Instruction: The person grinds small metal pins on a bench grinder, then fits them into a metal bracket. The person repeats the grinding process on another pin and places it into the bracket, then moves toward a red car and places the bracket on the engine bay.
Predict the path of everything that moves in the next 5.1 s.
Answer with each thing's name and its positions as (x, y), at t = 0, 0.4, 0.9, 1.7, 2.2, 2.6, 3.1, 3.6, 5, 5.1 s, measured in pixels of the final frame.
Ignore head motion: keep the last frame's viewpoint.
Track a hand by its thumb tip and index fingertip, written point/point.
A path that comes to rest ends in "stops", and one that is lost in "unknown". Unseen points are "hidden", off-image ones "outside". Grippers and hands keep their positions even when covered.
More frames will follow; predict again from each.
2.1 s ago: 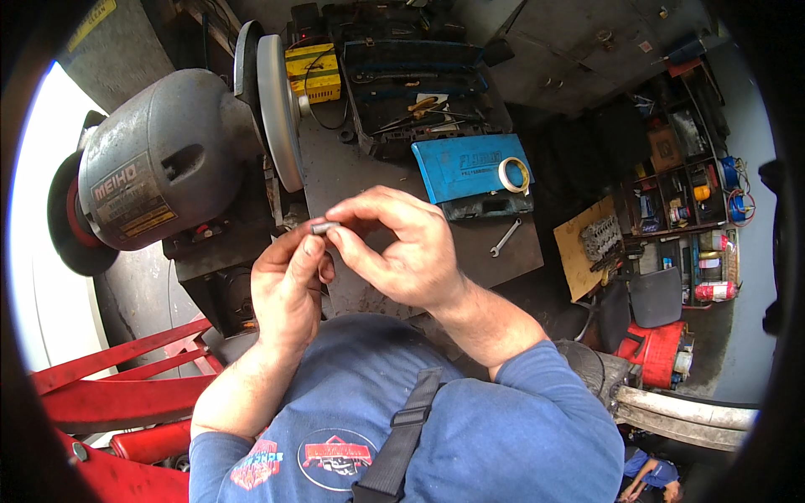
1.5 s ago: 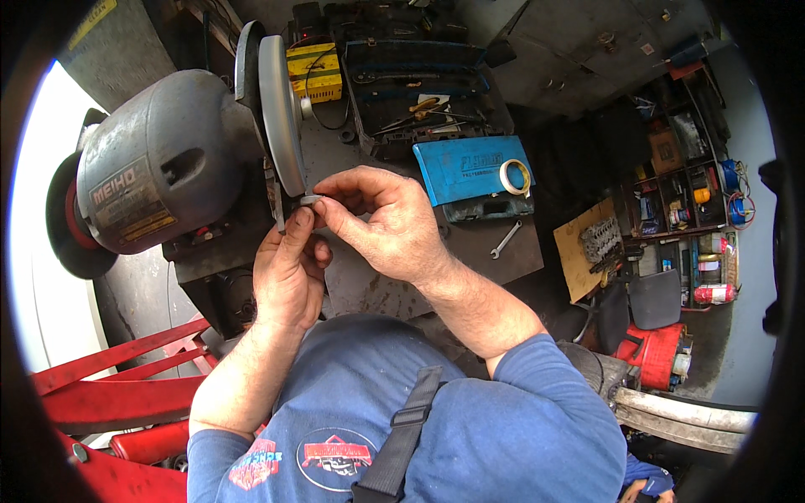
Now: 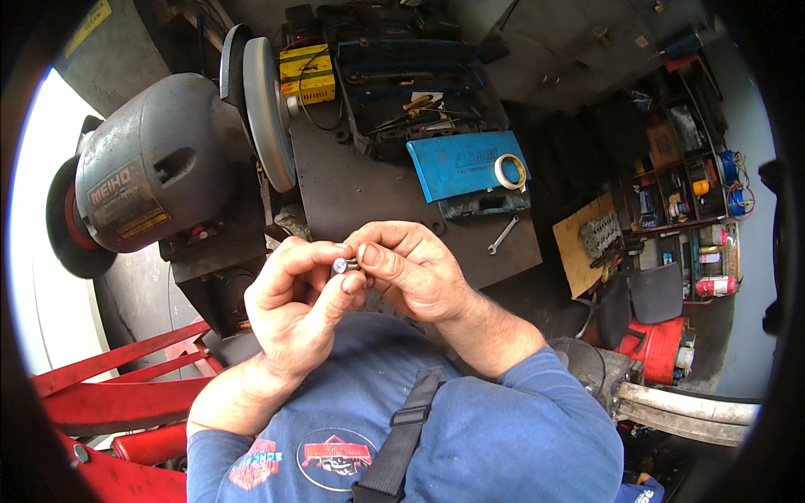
small metal pin: (345, 265) (329, 262) (309, 225) (300, 195) (299, 197) (300, 194) (313, 188) (345, 273) (392, 310) (407, 312)
left hand: (357, 281)/(338, 248) (334, 279)/(326, 257) (297, 232)/(308, 220) (289, 203)/(299, 202) (286, 204)/(301, 204) (288, 201)/(302, 201) (300, 204)/(313, 197) (361, 289)/(338, 253) (367, 307)/(373, 292) (387, 318)/(386, 303)
right hand: (366, 247)/(339, 259) (353, 263)/(323, 275) (324, 245)/(319, 220) (314, 202)/(307, 188) (314, 205)/(312, 191) (312, 194)/(310, 192) (330, 177)/(320, 191) (366, 248)/(337, 267) (407, 311)/(389, 293) (422, 310)/(404, 297)

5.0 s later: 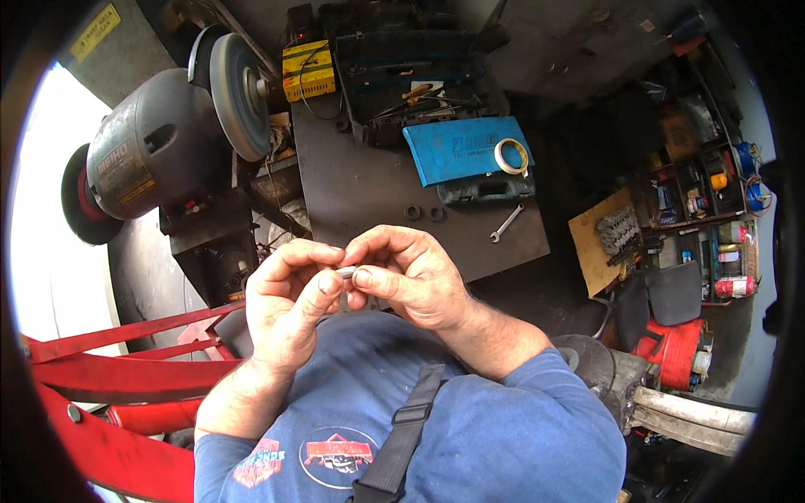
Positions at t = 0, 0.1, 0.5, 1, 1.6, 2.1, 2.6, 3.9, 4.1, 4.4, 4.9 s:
small metal pin: (346, 272) (363, 276) (390, 332) (389, 392) (506, 476) outside (559, 500) hidden hidden hidden hidden
left hand: (319, 265)/(329, 253) (339, 279)/(343, 265) (357, 319)/(372, 307) (198, 215)/(184, 184) (507, 476)/(515, 465) outside (562, 497)/(562, 498) outside outside outside outside
right hand: (361, 273)/(345, 255) (380, 274)/(361, 260) (407, 327)/(393, 318) (396, 395)/(392, 387) (506, 479)/(507, 473) outside (558, 502)/(558, 498) outside outside outside outside

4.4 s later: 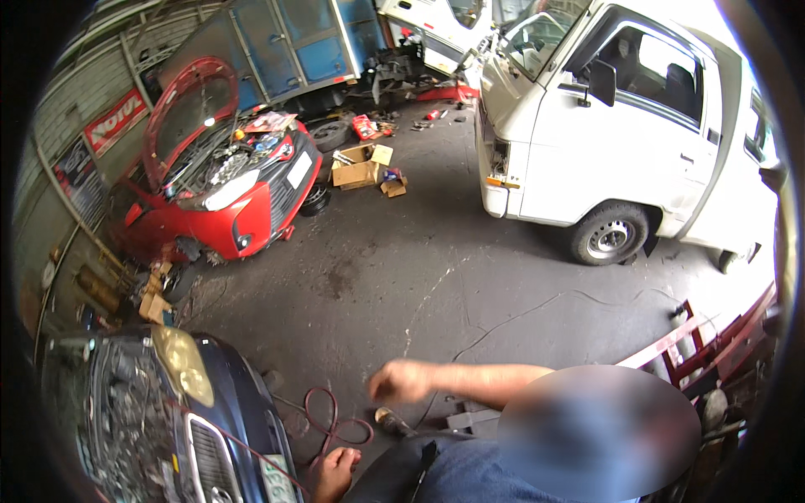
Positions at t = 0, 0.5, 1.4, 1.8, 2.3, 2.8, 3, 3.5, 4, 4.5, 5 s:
small metal pin: hidden hidden hidden hidden hidden hidden hidden hidden hidden (293, 105) (264, 126)
silver metal bracket with holes: hidden hidden (274, 134) (274, 134) (274, 132) (274, 135) (275, 139) (275, 138) (279, 116) (283, 107) (256, 127)
left hand: (351, 452)/(360, 456) (285, 341)/(292, 347) (272, 223)/(274, 229) (272, 153)/(270, 156) (277, 137)/(270, 140) (278, 142)/(271, 141) (274, 147)/(268, 145) (273, 144)/(267, 146) (273, 120)/(280, 121) (276, 115)/(285, 112) (250, 136)/(254, 134)
right hand: (387, 404)/(383, 400) (483, 400)/(490, 399) (372, 218)/(374, 219) (376, 231)/(378, 237) (355, 144)/(355, 144) (349, 189)/(350, 194) (355, 174)/(356, 178) (357, 155)/(358, 156) (353, 125)/(355, 126) (295, 105)/(293, 103) (267, 125)/(263, 124)

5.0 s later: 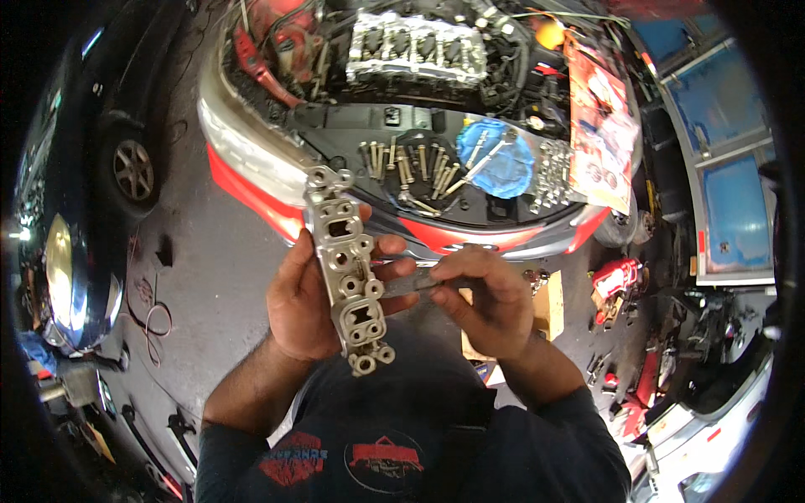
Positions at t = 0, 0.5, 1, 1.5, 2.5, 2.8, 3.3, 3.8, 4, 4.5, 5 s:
small metal pin: (425, 282) (266, 169) (202, 169) hidden hidden hidden hidden hidden hidden hidden hidden
silver metal bracket with holes: (348, 270) (252, 206) (202, 181) (195, 149) (183, 184) (182, 229) (288, 316) (386, 406) (376, 427) (260, 479) (201, 459)
left hand: (301, 232)/(365, 218) (263, 234)/(262, 187) (240, 188)/(222, 154) (223, 168)/(205, 131) (194, 200)/(206, 149) (169, 237)/(203, 190) (273, 310)/(257, 256) (364, 409)/(329, 347) (338, 426)/(343, 354) (230, 457)/(245, 404) (194, 450)/(189, 406)
right hand: (435, 299)/(439, 275) (288, 175)/(272, 147) (221, 171)/(199, 154) (241, 137)/(208, 113) (296, 156)/(283, 137) (357, 211)/(350, 205) (401, 257)/(395, 257) (426, 300)/(418, 300) (428, 304)/(420, 303) (361, 333)/(358, 332) (278, 382)/(270, 372)

